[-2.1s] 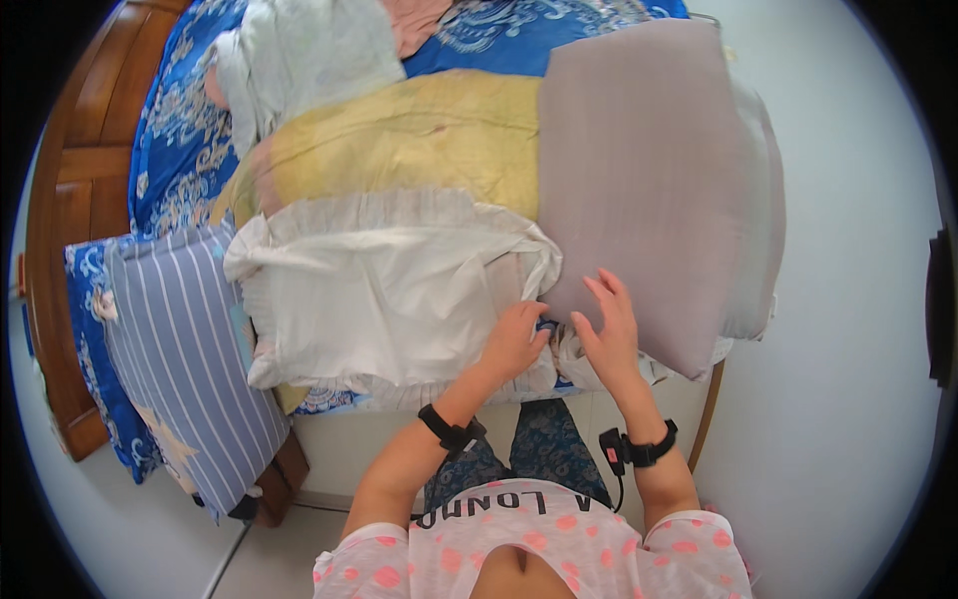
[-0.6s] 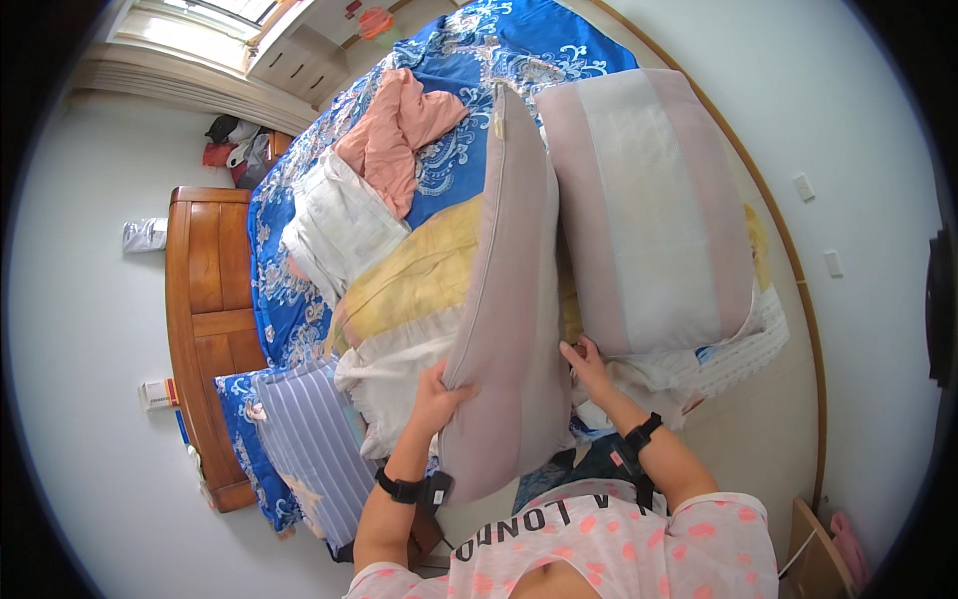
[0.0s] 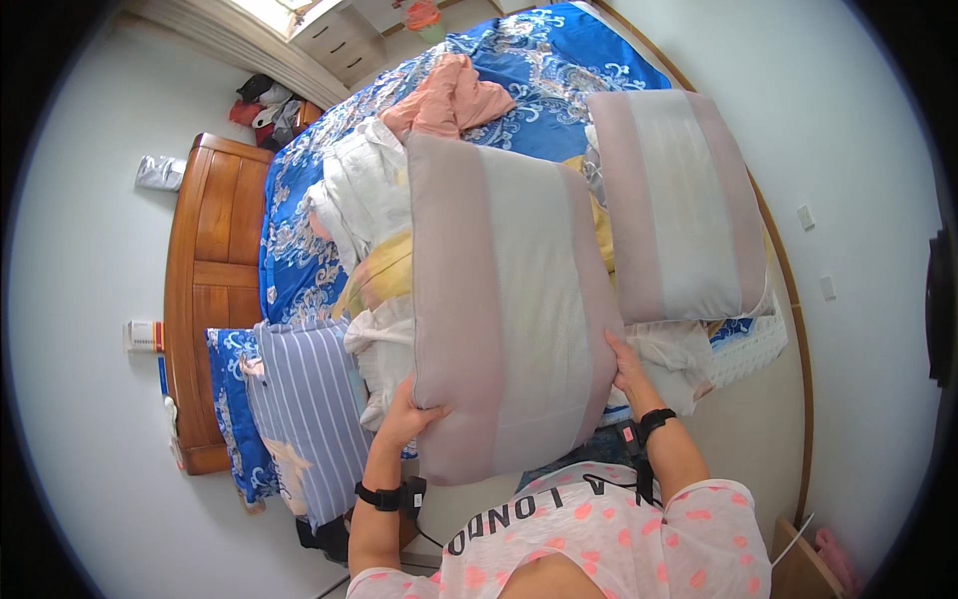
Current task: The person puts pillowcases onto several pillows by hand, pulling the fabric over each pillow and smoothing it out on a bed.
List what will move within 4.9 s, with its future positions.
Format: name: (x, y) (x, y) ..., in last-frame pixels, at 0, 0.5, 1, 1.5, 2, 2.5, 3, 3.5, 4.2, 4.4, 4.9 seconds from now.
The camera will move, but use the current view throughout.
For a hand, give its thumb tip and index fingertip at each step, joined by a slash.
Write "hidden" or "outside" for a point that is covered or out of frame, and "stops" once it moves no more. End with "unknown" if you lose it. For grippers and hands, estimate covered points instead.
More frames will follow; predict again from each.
mauve pillow with grey stripe: (509, 307) (508, 332) (495, 328) (434, 306) (485, 288) (553, 249) (563, 266) (528, 293) (463, 284) (463, 277) (500, 275)
left hand: (451, 410)/(446, 377) (422, 404)/(434, 382) (429, 418)/(428, 382) (431, 436)/(416, 406) (505, 428)/(490, 405) (451, 335)/(428, 313) (463, 343)/(461, 306) (448, 332)/(459, 316) (531, 372)/(517, 354) (534, 363)/(511, 338) (560, 354)/(530, 317)
right hand: (608, 329)/(597, 327) (616, 337)/(620, 305) (620, 355)/(622, 315) (523, 376)/(561, 298) (505, 369)/(517, 331) (633, 307)/(613, 272) (710, 297)/(690, 261) (595, 312)/(660, 236) (480, 387)/(486, 312) (485, 379)/(492, 304) (534, 292)/(535, 281)

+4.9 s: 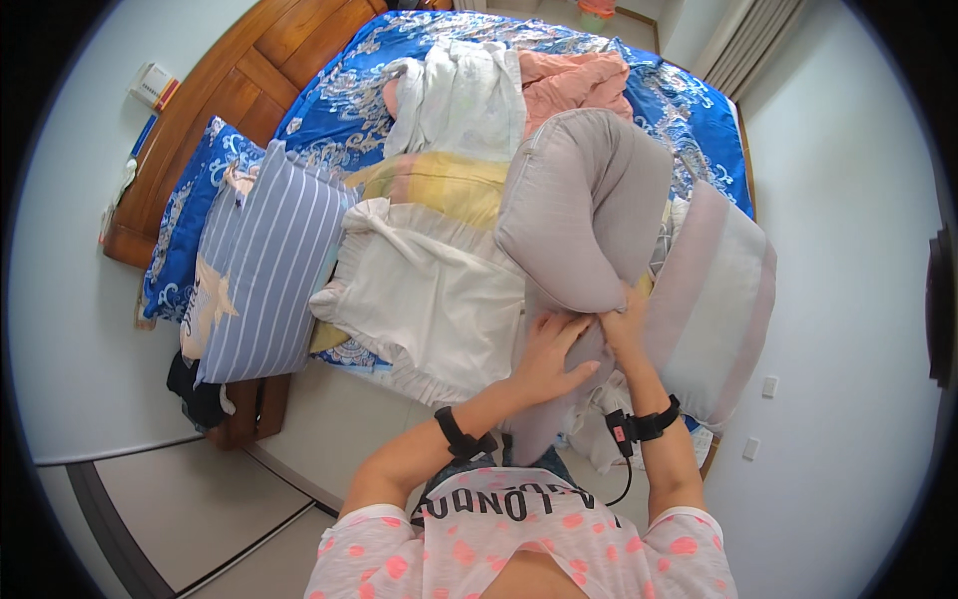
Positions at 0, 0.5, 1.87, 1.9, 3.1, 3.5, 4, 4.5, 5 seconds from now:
mauve pillow with grey stripe: (572, 262) (582, 295) (515, 388) (515, 391) (501, 352) (505, 345) (494, 340) (489, 330) (483, 334)
white ruffled pillowcase: (431, 299) (431, 299) (410, 273) (409, 272) (385, 269) (379, 267) (387, 272) (396, 268) (396, 269)
left hand: (590, 364)/(588, 317) (479, 349)/(480, 339) (452, 310)/(454, 313) (451, 310)/(454, 312) (395, 342)/(391, 341) (411, 346)/(401, 337) (416, 353)/(405, 348) (413, 328)/(407, 320) (440, 344)/(436, 342)
right hand: (597, 298)/(601, 289) (621, 311)/(618, 311) (563, 395)/(563, 392) (563, 397)/(561, 393) (528, 370)/(531, 361) (513, 354)/(522, 349) (494, 344)/(505, 339) (490, 333)/(499, 329) (497, 330)/(499, 329)

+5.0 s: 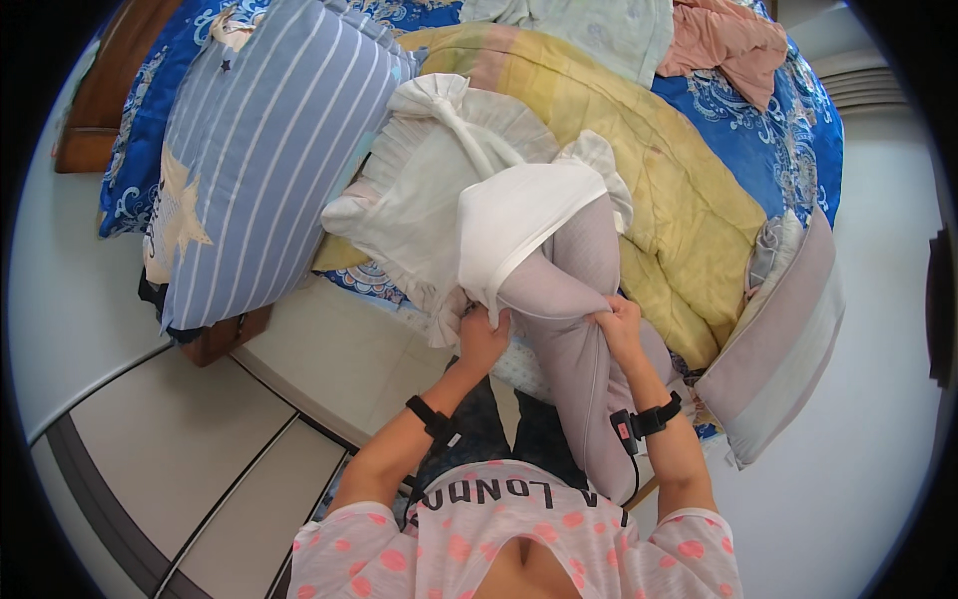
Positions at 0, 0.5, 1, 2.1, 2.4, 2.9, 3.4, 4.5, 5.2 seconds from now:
mauve pillow with grey stripe: (569, 311) (570, 320) (578, 353) (575, 340) (567, 338) (550, 331) (547, 329) (573, 351) (568, 356)
white ruffled pillowcase: (476, 202) (472, 196) (499, 220) (500, 208) (494, 202) (482, 196) (481, 192) (482, 206) (466, 215)
left hand: (508, 310)/(501, 303) (466, 271)/(465, 263) (485, 304)/(489, 276) (506, 315)/(470, 266) (496, 302)/(474, 265) (481, 292)/(469, 274) (476, 261)/(467, 253) (527, 289)/(515, 254) (505, 243)/(504, 234)
right hand: (591, 314)/(589, 309) (605, 338)/(594, 328) (630, 355)/(609, 338) (564, 353)/(575, 340) (569, 320)/(604, 274) (559, 277)/(571, 272) (549, 291)/(550, 267) (506, 339)/(514, 316) (496, 366)/(500, 350)

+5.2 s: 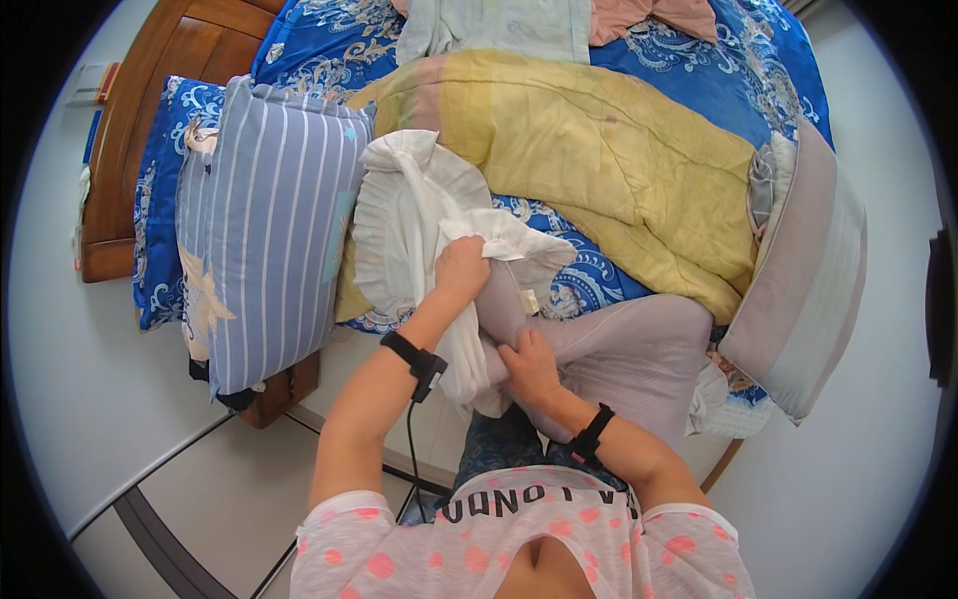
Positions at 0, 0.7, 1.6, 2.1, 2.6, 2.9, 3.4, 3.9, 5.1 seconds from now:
mauve pillow with grey stripe: (576, 347) (580, 349) (591, 332) (563, 311) (564, 302) (584, 293) (577, 292) (574, 293) (589, 305)
white ruffled pillowcase: (442, 240) (448, 248) (472, 250) (487, 211) (492, 186) (486, 185) (482, 197) (473, 197) (476, 217)
left hand: (484, 256)/(482, 247) (510, 275)/(510, 272) (509, 336)/(505, 302) (480, 284)/(445, 258) (517, 324)/(506, 304) (486, 278)/(488, 237) (507, 270)/(507, 256) (495, 266)/(505, 242) (547, 304)/(562, 290)
right hand: (509, 372)/(508, 356) (503, 368)/(502, 360) (517, 326)/(514, 304) (527, 266)/(537, 248) (539, 223)/(555, 200) (503, 253)/(514, 234) (500, 272)/(509, 247) (493, 278)/(502, 247) (491, 313)/(499, 286)

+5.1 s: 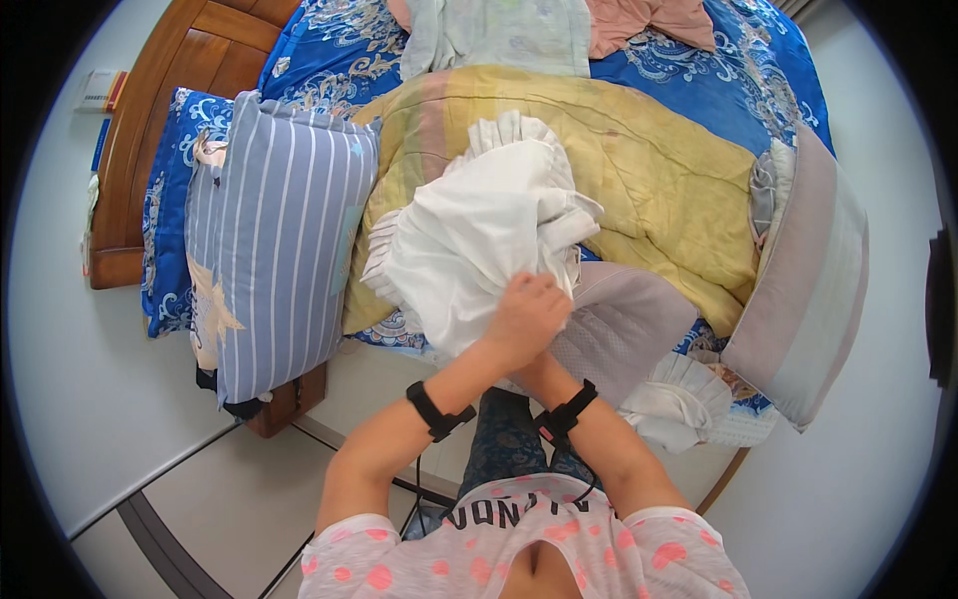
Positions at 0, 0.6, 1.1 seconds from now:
left hand: (549, 317)/(563, 303) (480, 328)/(483, 307) (483, 353)/(484, 343)
right hand: (495, 326)/(502, 300) (505, 297)/(514, 280) (529, 272)/(542, 249)

